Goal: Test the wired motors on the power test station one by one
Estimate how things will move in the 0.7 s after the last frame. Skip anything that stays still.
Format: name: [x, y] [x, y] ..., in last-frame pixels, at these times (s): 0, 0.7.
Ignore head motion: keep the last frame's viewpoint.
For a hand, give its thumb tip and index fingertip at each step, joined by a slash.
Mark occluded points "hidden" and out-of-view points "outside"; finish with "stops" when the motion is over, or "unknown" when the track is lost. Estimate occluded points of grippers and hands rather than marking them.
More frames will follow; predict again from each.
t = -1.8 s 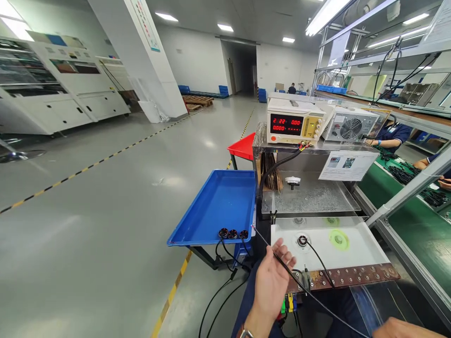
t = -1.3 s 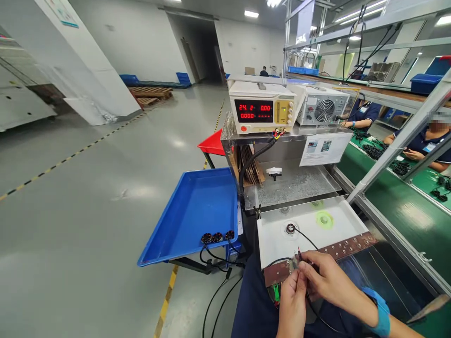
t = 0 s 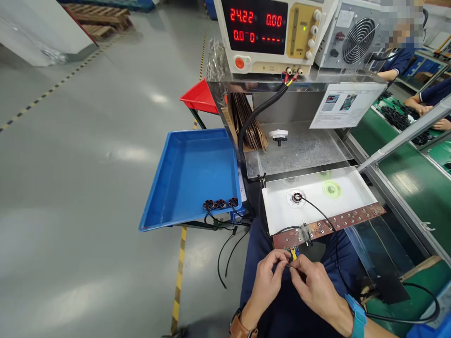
left hand: [286, 258]/[288, 263] [280, 263]/[289, 251]
right hand: [293, 268]/[292, 274] [293, 259]/[290, 263]

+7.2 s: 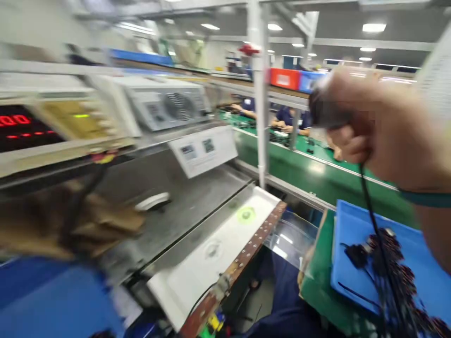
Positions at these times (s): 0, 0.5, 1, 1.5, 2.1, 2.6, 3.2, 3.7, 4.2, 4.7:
black wired motor with control box: hidden hidden [180, 262] [163, 270] [193, 258] [189, 262] [167, 275] [161, 276] [164, 274] [172, 271]

